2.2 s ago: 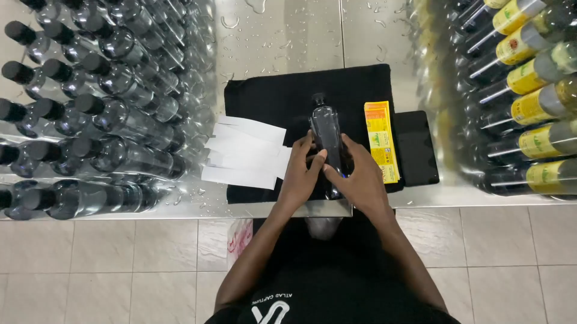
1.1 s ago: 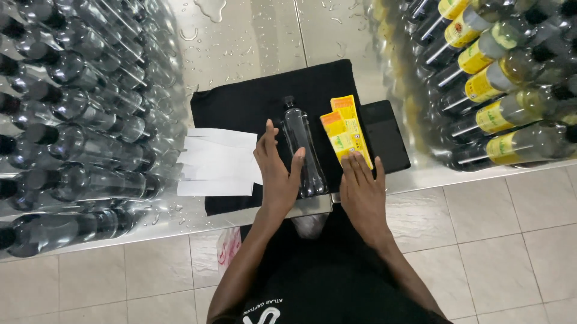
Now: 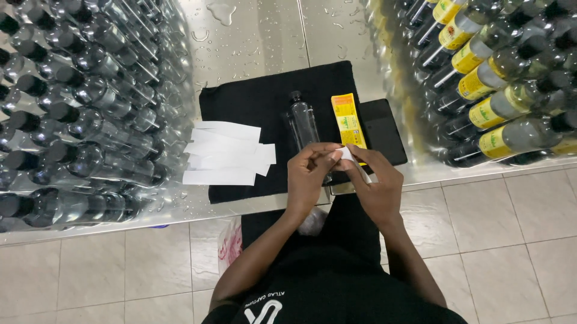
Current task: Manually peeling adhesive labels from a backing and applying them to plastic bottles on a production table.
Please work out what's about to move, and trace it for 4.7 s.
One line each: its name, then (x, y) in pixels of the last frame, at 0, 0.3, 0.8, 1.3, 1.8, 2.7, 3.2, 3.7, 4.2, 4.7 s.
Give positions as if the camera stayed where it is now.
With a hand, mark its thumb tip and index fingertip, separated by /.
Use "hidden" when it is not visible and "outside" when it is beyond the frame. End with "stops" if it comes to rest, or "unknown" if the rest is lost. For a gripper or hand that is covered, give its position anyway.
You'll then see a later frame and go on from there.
yellow adhesive label: (345, 155) (358, 164) (331, 162) (368, 162) (338, 181) (309, 141) (315, 155) (323, 141) (307, 130) (304, 127)
white backing paper strip: (345, 155) (358, 164) (331, 162) (368, 162) (337, 184) hidden hidden hidden hidden hidden
left hand: (336, 154)/(337, 144) (345, 162)/(343, 155) (321, 146)/(320, 135) (341, 206)/(341, 166) (334, 170)/(346, 161) (281, 154)/(305, 146) (288, 149)/(288, 144) (304, 144)/(299, 143) (289, 132)/(280, 122) (284, 129)/(276, 118)
right hand: (343, 162)/(351, 146) (361, 158)/(364, 154) (402, 167)/(394, 158) (402, 165)/(398, 163) (351, 184)/(347, 177) (330, 183)/(319, 180) (368, 161)/(359, 144) (335, 135)/(336, 137) (314, 128)/(322, 128) (313, 128)/(321, 126)

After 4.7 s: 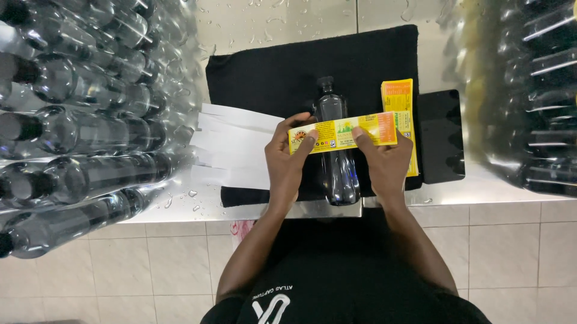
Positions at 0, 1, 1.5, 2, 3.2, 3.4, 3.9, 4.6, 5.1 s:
clear plastic bottle with black cap: (335, 144) (335, 144) (336, 146) (389, 154) (368, 206) (369, 194) (359, 203) (374, 197) (385, 190)
yellow adhesive label: (343, 133) (342, 132) (341, 134) (381, 156) (386, 228) (388, 213) (373, 217) (379, 203) (381, 199)
left hand: (318, 135)/(307, 115) (321, 135)/(312, 120) (326, 134)/(317, 120) (342, 188)/(319, 177) (378, 266)/(360, 171) (395, 242)/(367, 165) (385, 240)/(353, 142) (407, 243)/(393, 173) (406, 237)/(393, 173)
right hand: (354, 133)/(363, 127) (351, 134)/(363, 127) (339, 162)/(358, 139) (353, 193)/(367, 162) (351, 221)/(383, 187) (354, 214)/(391, 182) (352, 240)/(353, 191) (365, 230)/(371, 205) (366, 225)/(399, 193)

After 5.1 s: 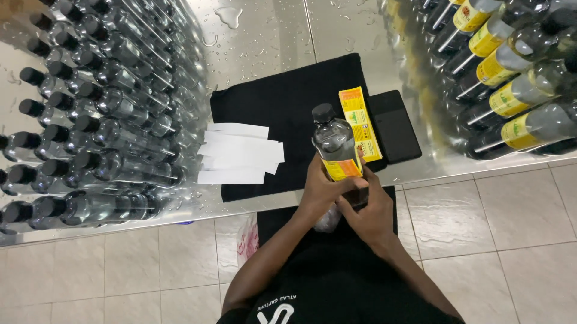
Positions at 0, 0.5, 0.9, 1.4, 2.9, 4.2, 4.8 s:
clear plastic bottle with black cap: (338, 153) (337, 153) (331, 157) (337, 165) (325, 164) (327, 164) (360, 160)
yellow adhesive label: (342, 167) (340, 165) (336, 166) (340, 177) (329, 171) (333, 172) (350, 173)
left hand: (361, 189)/(346, 145) (340, 162)/(338, 135) (327, 168)/(328, 134) (342, 175)/(327, 135) (334, 178)/(302, 129) (333, 163)/(333, 144) (383, 181)/(347, 136)
right hand: (336, 193)/(359, 166) (333, 193)/(352, 170) (349, 194)/(363, 163) (352, 172)/(359, 171) (347, 191)/(333, 164) (332, 203)/(361, 163) (358, 170)/(371, 157)

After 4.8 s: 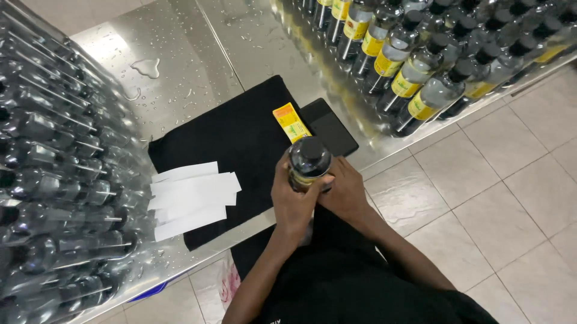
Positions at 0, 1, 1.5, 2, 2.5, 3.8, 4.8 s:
clear plastic bottle with black cap: (72, 251) (72, 251) (72, 251) (72, 251) (72, 251) (250, 156) (249, 156)
yellow adhesive label: (293, 125) (293, 125) (293, 125) (293, 125) (293, 125) (293, 125) (314, 164)
left hand: (334, 178)/(291, 148) (268, 210)/(255, 204) (264, 201)/(254, 198) (193, 218)/(168, 229) (100, 233)/(30, 283) (254, 165)/(235, 157) (298, 169)/(294, 150)
right hand: (311, 176)/(318, 161) outside unknown

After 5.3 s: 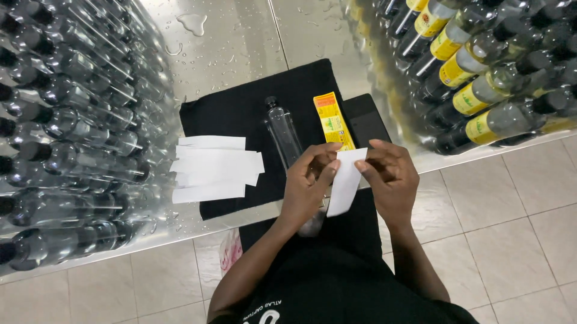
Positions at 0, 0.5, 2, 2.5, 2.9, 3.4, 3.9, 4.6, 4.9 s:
yellow adhesive label: (346, 180) (347, 161) (337, 176) (350, 168) (348, 172) (335, 160) (345, 164) (290, 153) (297, 143)
white backing paper strip: (346, 180) (347, 161) (337, 178) (348, 174) (319, 201) (235, 160) hidden hidden hidden
left hand: (337, 163)/(339, 148) (340, 164)/(339, 155) (332, 176)/(320, 146) (339, 214)/(344, 172) (314, 186)/(330, 170) (198, 164)/(207, 157) (278, 185)/(274, 170) (269, 162)/(258, 149) (274, 150)/(267, 147)
right hand: (362, 164)/(377, 142) (345, 169)/(354, 151) (361, 169)/(355, 163) (356, 181)/(356, 179) (329, 189)/(327, 187) (384, 169)/(378, 168) (359, 172)/(357, 171) (312, 165)/(308, 169) (310, 132)/(313, 140)

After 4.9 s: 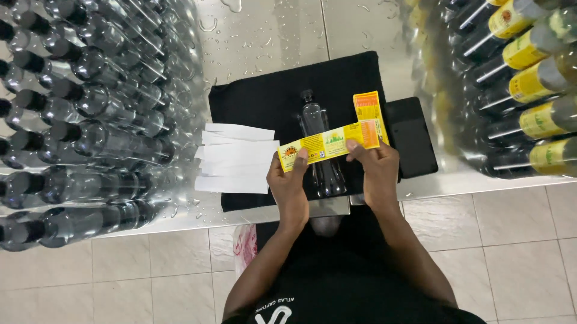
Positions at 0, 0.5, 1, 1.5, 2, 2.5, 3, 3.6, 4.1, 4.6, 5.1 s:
clear plastic bottle with black cap: (320, 144) (320, 144) (320, 144) (320, 144) (320, 144) (320, 144) (311, 144) (340, 153) (372, 159) (343, 183) (333, 186)
yellow adhesive label: (328, 145) (313, 136) (313, 136) (314, 137) (317, 137) (317, 137) (315, 136) (340, 159) (372, 179) (352, 207) (353, 190)
left hand: (305, 153)/(296, 146) (293, 137)/(283, 136) (292, 138)/(283, 140) (293, 139)/(285, 140) (296, 140)/(288, 138) (296, 141)/(288, 140) (297, 137)/(288, 131) (324, 161)/(308, 150) (348, 199)/(350, 187) (335, 199)/(343, 174) (346, 205)/(320, 136)
right hand: (348, 138)/(348, 146) (328, 129)/(335, 138) (329, 134)/(335, 142) (332, 137)/(337, 140) (333, 136)/(338, 137) (332, 136)/(337, 135) (325, 137)/(332, 138) (333, 187)/(329, 161) (340, 201)/(350, 165) (325, 209)/(355, 163) (336, 225)/(335, 195)

